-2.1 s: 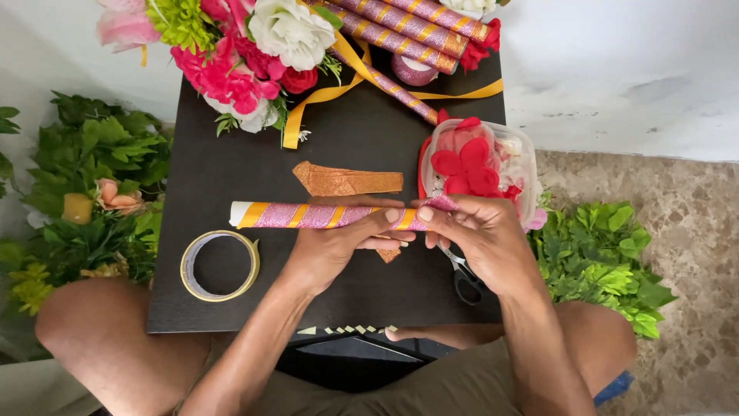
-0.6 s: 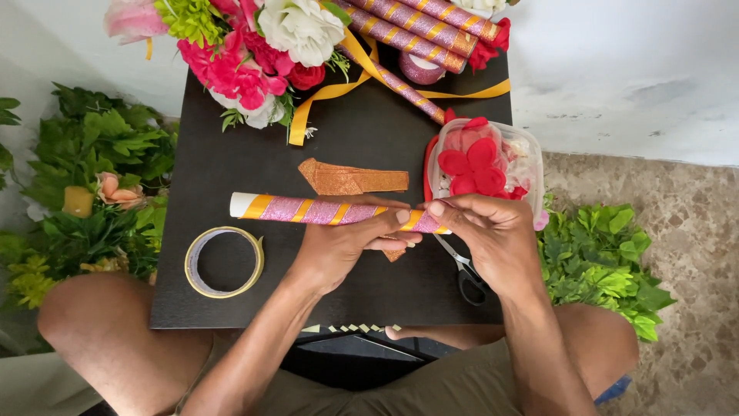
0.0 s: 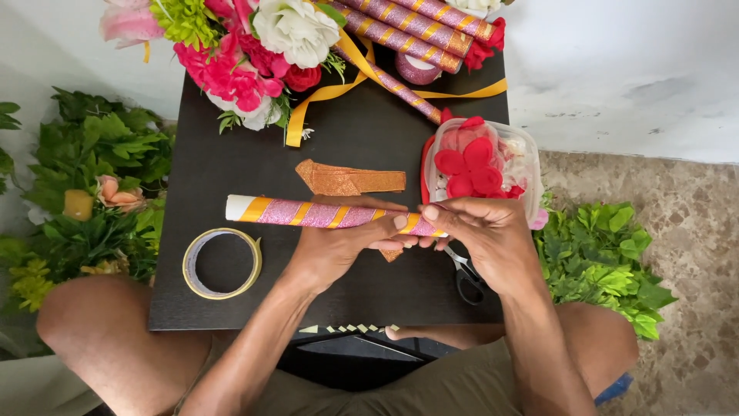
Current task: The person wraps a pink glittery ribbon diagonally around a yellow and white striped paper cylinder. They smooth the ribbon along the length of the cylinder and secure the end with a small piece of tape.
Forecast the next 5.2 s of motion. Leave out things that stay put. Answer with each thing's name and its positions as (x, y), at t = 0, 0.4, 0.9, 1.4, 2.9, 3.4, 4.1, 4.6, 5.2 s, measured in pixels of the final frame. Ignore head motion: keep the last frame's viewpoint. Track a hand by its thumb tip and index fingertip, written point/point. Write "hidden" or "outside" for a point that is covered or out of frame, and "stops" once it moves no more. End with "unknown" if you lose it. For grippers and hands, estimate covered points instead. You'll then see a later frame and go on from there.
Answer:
pink and yellow striped paper cylinder: (339, 216) (349, 216) (341, 214) (342, 216) (338, 224) (337, 232) (334, 226) (343, 217) (328, 257)
left hand: (411, 229)/(409, 211) (419, 208)/(419, 206) (418, 213)/(414, 210) (418, 225)/(419, 215) (423, 254)/(419, 221) (421, 258)/(420, 224) (418, 243)/(414, 214) (440, 331)/(435, 318) (398, 249)/(381, 263)
right hand: (424, 216)/(421, 211) (430, 210)/(430, 202) (425, 216)/(424, 211) (427, 219)/(424, 214) (430, 220)/(427, 223) (430, 225)/(427, 220) (428, 229)/(422, 216) (438, 219)/(436, 204) (416, 246)/(409, 227)

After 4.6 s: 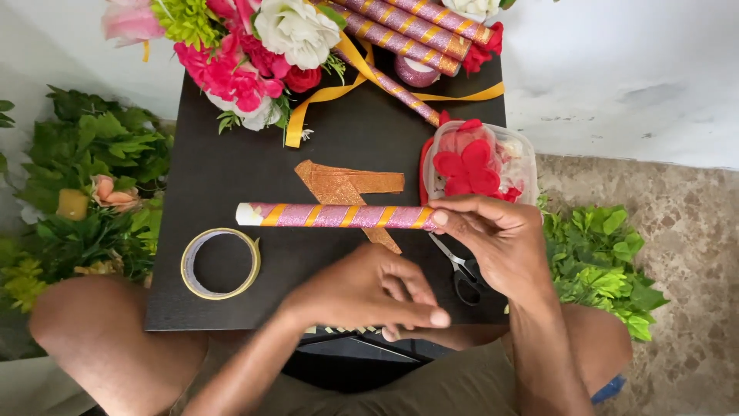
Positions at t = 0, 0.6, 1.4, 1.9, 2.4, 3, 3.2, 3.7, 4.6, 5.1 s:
pink and yellow striped paper cylinder: (343, 216) (328, 256) (331, 253) (329, 253) (332, 253) (332, 263) (328, 269) (335, 274) (331, 267) (323, 262)
left hand: (439, 329)/(434, 317) (397, 248)/(381, 262) (406, 248)/(397, 243) (398, 248)/(392, 248) (402, 250)/(398, 233) (398, 259)/(413, 239) (399, 266)/(412, 243) (414, 270)/(412, 297) (402, 254)/(414, 259) (396, 256)/(384, 273)
right hand: (437, 219)/(435, 204) (416, 246)/(408, 227) (419, 237)/(415, 234) (411, 237)/(409, 229) (416, 236)/(415, 199) (420, 258)/(413, 233) (417, 266)/(411, 242) (427, 269)/(423, 241) (399, 328)/(397, 330) (412, 334)/(412, 330)

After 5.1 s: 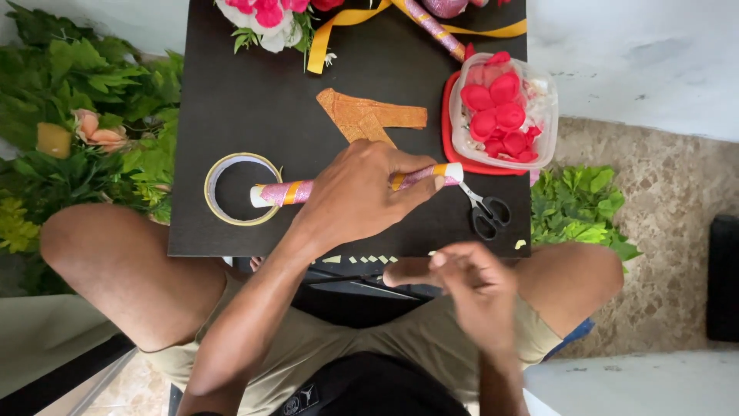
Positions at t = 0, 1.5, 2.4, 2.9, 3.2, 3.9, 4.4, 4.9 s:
small piece of tape: (433, 253) (441, 166) hidden hidden hidden hidden hidden hidden
left hand: (433, 178)/(418, 196) (421, 176)/(390, 197) (428, 178)/(425, 180) (428, 171)/(416, 186) (427, 173)/(423, 183) (431, 169)/(421, 192) (426, 175)/(420, 189) (436, 168)/(429, 185)
right hand: (435, 261)/(435, 258) (444, 185)/(449, 181) (450, 170)/(429, 161) (443, 172)/(429, 176) (442, 169)/(433, 174) (439, 174)/(434, 178) (436, 169)/(430, 179) (438, 170)/(429, 173)

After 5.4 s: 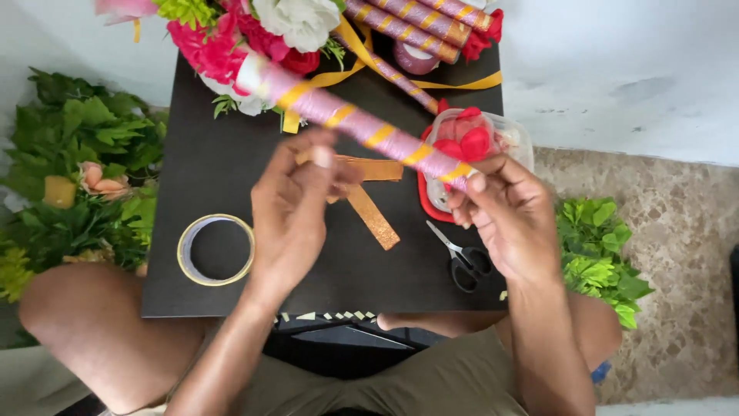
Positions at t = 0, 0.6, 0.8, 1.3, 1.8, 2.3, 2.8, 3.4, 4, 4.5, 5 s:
pink and yellow striped paper cylinder: (360, 125) (271, 209) (295, 216) (342, 245) (335, 231) (350, 246) (353, 254) (346, 244) stops
orange glitter ribbon strip: (367, 211) (367, 211) (361, 207) (406, 191) (389, 201) (403, 197) (440, 222) (424, 229) stops
left hand: (324, 156)/(335, 141) (219, 116)/(279, 143) (270, 116)/(321, 155) (383, 168)/(390, 195) (387, 180)/(377, 187) (407, 208)/(400, 210) (384, 200)/(403, 221) (402, 224)/(421, 209) (409, 234)/(418, 211) (410, 219)/(419, 212) (405, 221)/(418, 219)
right hand: (473, 183)/(470, 178) (368, 220)/(378, 197) (374, 218)/(379, 213) (419, 201)/(418, 197) (407, 204)/(405, 207) (407, 205)/(403, 196) (442, 209)/(446, 193) (423, 215)/(435, 201) (420, 216)/(428, 199) stops

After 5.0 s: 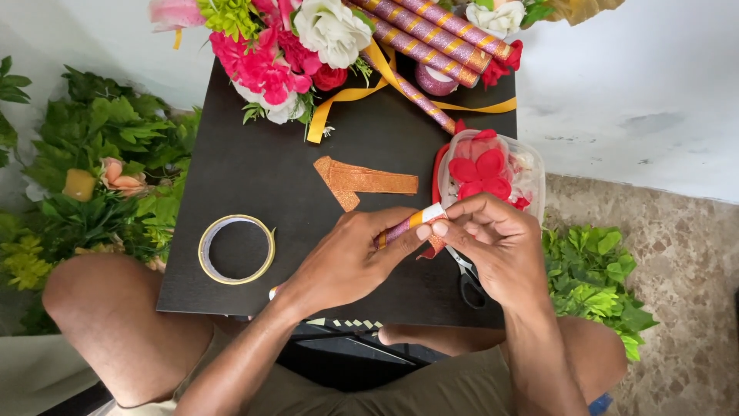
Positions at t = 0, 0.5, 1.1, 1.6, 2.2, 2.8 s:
pink and yellow striped paper cylinder: (359, 252) (360, 252) (352, 250) (321, 246) (323, 254) (320, 266)
orange glitter ribbon strip: (436, 240) (437, 240) (433, 241) (407, 223) (410, 233) (414, 272)
small piece of tape: (378, 324) (378, 324) (378, 324) (378, 324) (375, 326) (442, 279)
left hand: (420, 232)/(432, 231) (422, 234)/(433, 234) (417, 236)/(430, 237) (399, 226)/(362, 247) (405, 234)/(362, 255) (406, 267)/(377, 289)
right hand: (431, 229)/(440, 216) (434, 229)/(443, 215) (435, 230)/(443, 210) (394, 332)/(387, 339) (382, 328)/(376, 333) (458, 282)/(451, 273)

